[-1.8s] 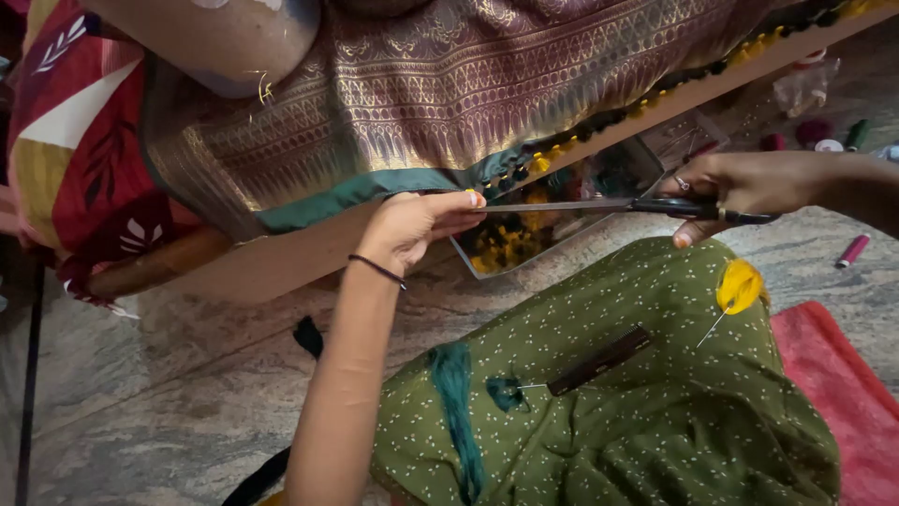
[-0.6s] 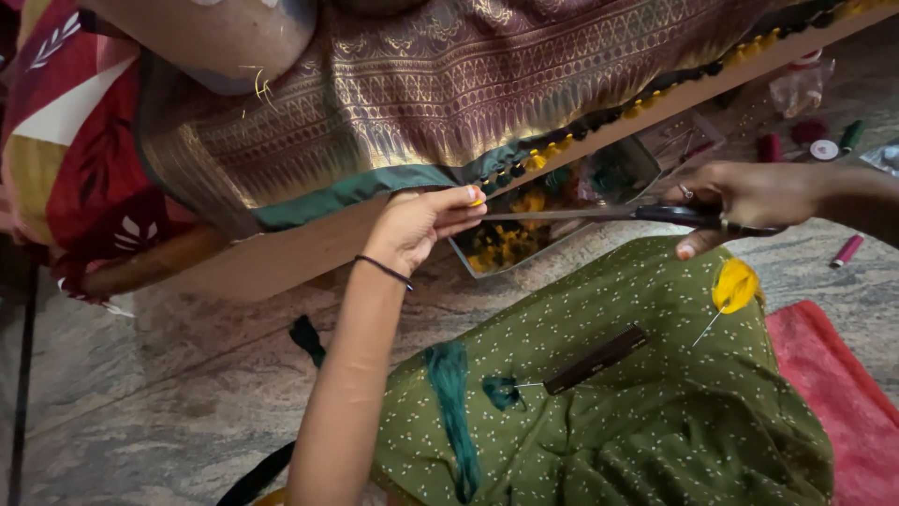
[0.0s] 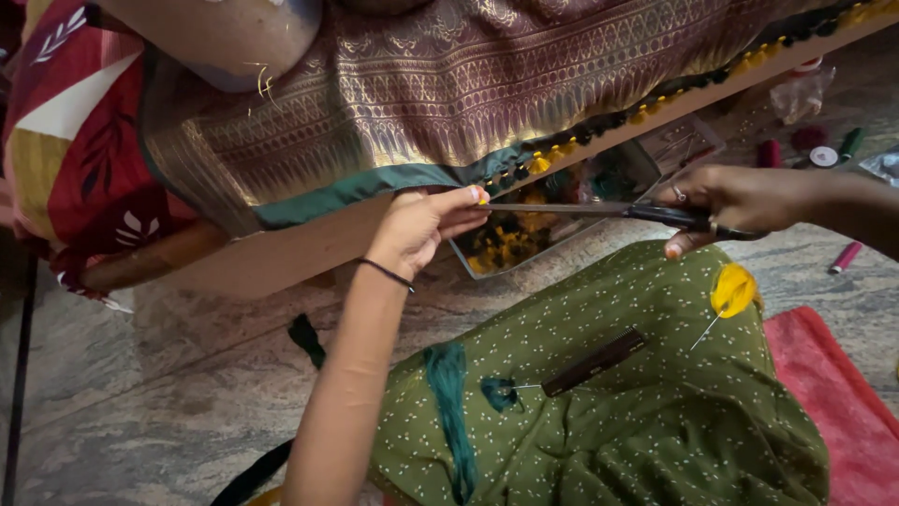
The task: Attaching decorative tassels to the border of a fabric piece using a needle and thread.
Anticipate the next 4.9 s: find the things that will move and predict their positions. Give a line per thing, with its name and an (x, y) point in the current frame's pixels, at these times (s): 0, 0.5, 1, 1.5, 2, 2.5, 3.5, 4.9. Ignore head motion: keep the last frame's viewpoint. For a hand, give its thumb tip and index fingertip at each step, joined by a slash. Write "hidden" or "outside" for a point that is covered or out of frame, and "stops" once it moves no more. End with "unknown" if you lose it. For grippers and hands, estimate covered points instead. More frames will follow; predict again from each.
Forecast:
black-handled scissors: (632, 211) (655, 377) (664, 437) (655, 440) (642, 439) (642, 439) (642, 439) hidden
left hand: (471, 192)/(480, 193) (481, 186)/(487, 180) (480, 169)/(482, 165) (495, 163)/(498, 177) (480, 198)/(458, 204) (460, 219)/(451, 194) (499, 181)/(491, 175) (478, 183)/(492, 170)
right hand: (666, 251)/(683, 234) (683, 409)/(694, 383) (707, 469)/(691, 441) (704, 474)/(681, 459) (510, 249)/(502, 233) (492, 203)/(478, 218) (517, 211)/(512, 196) unknown

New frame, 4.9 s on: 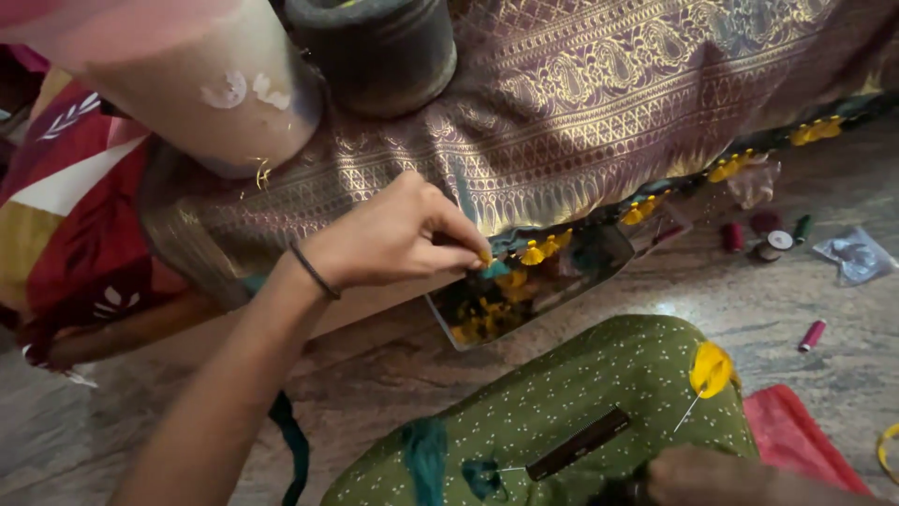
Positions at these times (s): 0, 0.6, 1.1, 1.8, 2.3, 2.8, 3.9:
black-handled scissors: hidden (632, 310) (605, 296) (615, 297) (607, 293) (621, 289) (617, 298)
left hand: (474, 262)/(488, 249) (452, 243)/(465, 235) (450, 246)/(463, 237) (452, 245)/(464, 233) (451, 244)/(463, 237) (453, 248)/(465, 239) (462, 252)/(475, 247)

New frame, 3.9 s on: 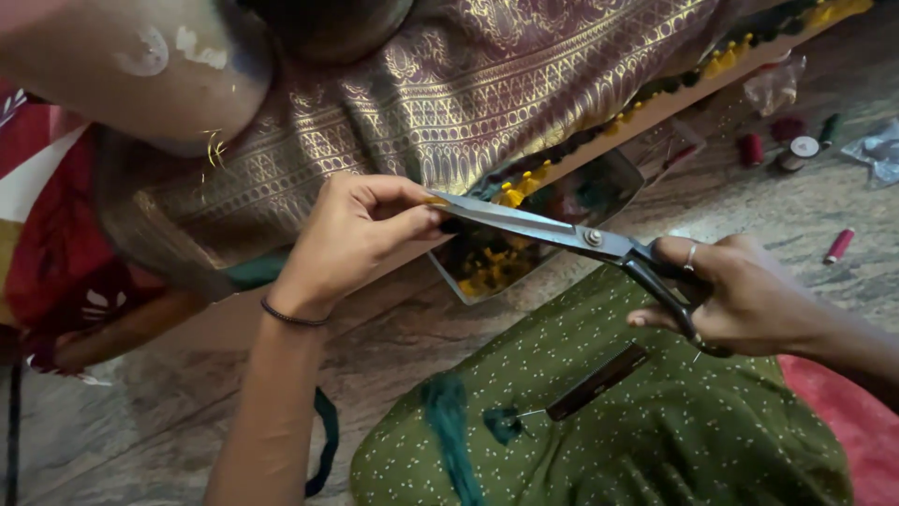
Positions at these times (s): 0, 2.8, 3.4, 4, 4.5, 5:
black-handled scissors: (607, 245) (646, 165) (616, 182) (617, 192) stops
left hand: (430, 212)/(444, 204) (425, 222)/(421, 221) (432, 216)/(432, 218) (432, 212)/(434, 212) (432, 208)/(436, 208) (445, 209)/(444, 210)
right hand: (634, 324)/(647, 284) (789, 191)/(789, 160) (676, 219)/(673, 189) (706, 226)/(649, 173) (667, 239)/(643, 195) (678, 231)/(650, 172)

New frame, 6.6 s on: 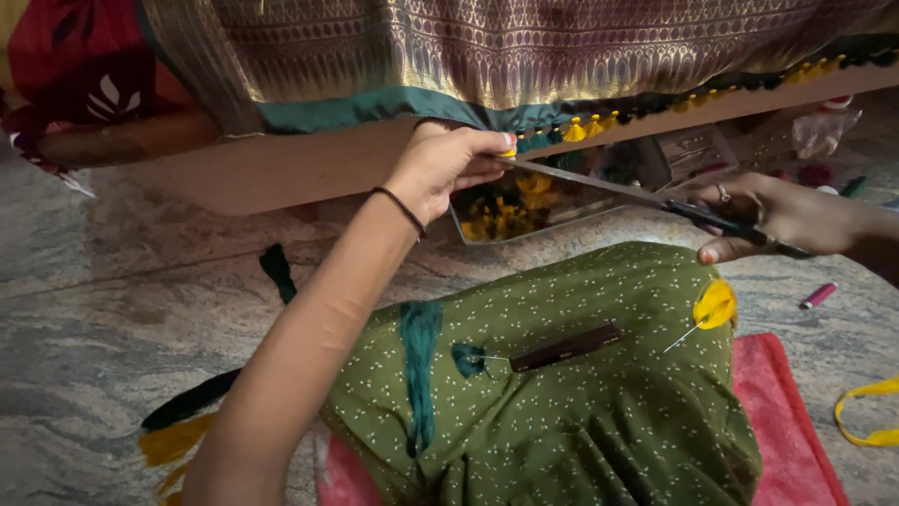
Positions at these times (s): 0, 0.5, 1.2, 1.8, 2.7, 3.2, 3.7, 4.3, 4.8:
black-handled scissors: (663, 205) (660, 204) (657, 209) (607, 464) (623, 445) (623, 445) (623, 445) (623, 445) (617, 455)
left hand: (508, 141)/(505, 148) (508, 141)/(506, 149) (511, 141)/(509, 148) (492, 134)/(497, 137) (498, 174)/(467, 183) (479, 186)/(489, 148) (495, 169)/(522, 156) (550, 159)/(562, 170) (497, 170)/(484, 154)
right hand: (708, 258)/(712, 226) (698, 258)/(698, 226) (693, 260)/(685, 211) (643, 505)/(636, 478) (526, 178)/(518, 167) (506, 165)/(486, 179) (518, 181)/(506, 190) (580, 373)/(581, 380) (650, 482)/(656, 476)

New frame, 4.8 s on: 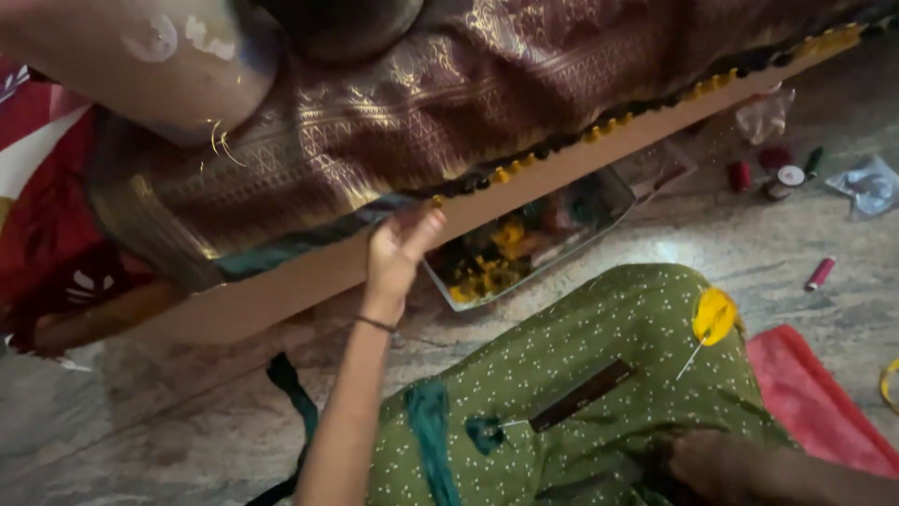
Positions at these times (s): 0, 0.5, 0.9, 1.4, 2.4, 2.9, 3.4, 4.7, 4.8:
black-handled scissors: (639, 471) (649, 393) (629, 256) (626, 212) (618, 209) (629, 218) (614, 209) (625, 220) (624, 219)
left hand: (445, 228)/(431, 215) (443, 223)/(448, 224) (438, 230)/(444, 230) (440, 226)/(444, 224) (442, 227)/(447, 225) stops
right hand: (689, 481)/(693, 472) (683, 424)/(700, 413) (698, 291)/(693, 258) (690, 244)/(670, 188) (676, 241)/(660, 187) (692, 249)/(673, 204) (674, 238)/(659, 189) (683, 253)/(662, 208) (680, 256)/(661, 213)

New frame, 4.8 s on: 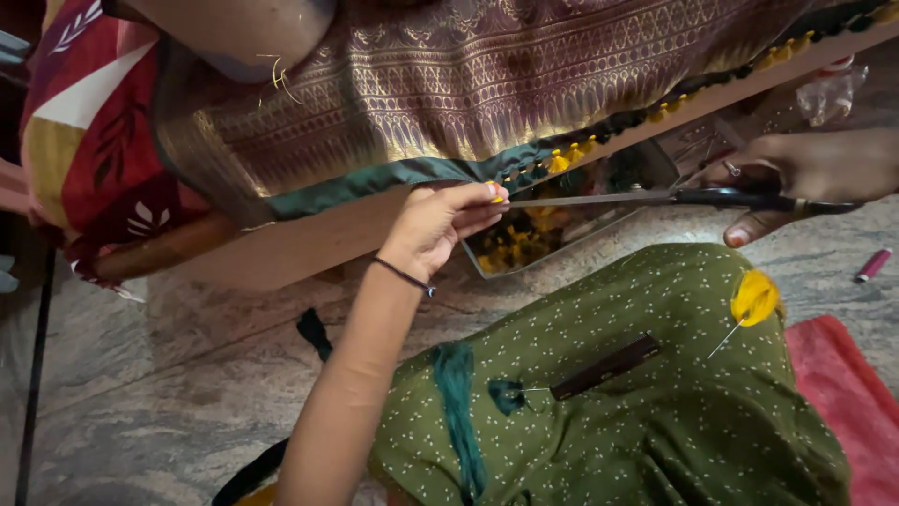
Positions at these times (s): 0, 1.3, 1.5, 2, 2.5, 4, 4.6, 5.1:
black-handled scissors: (677, 197) (710, 296) (668, 460) (685, 455) stops
needle with yellow thread: (753, 301) (753, 301) (753, 301) (829, 290) (570, 261) (468, 233) (414, 222) (432, 209)
left hand: (486, 190)/(496, 191) (491, 210)/(467, 181) (490, 187)/(478, 177) (464, 175)/(445, 184) (464, 198)/(465, 195) (469, 202)/(442, 199) (451, 221)/(431, 207) (465, 206)/(475, 198)
right hand: (732, 241)/(713, 196) (730, 347)/(724, 313) (730, 497)/(701, 454) (735, 376)/(739, 368) (556, 249)/(545, 237) (497, 216)/(501, 206) (466, 223)/(465, 210) (462, 168)/(459, 154)

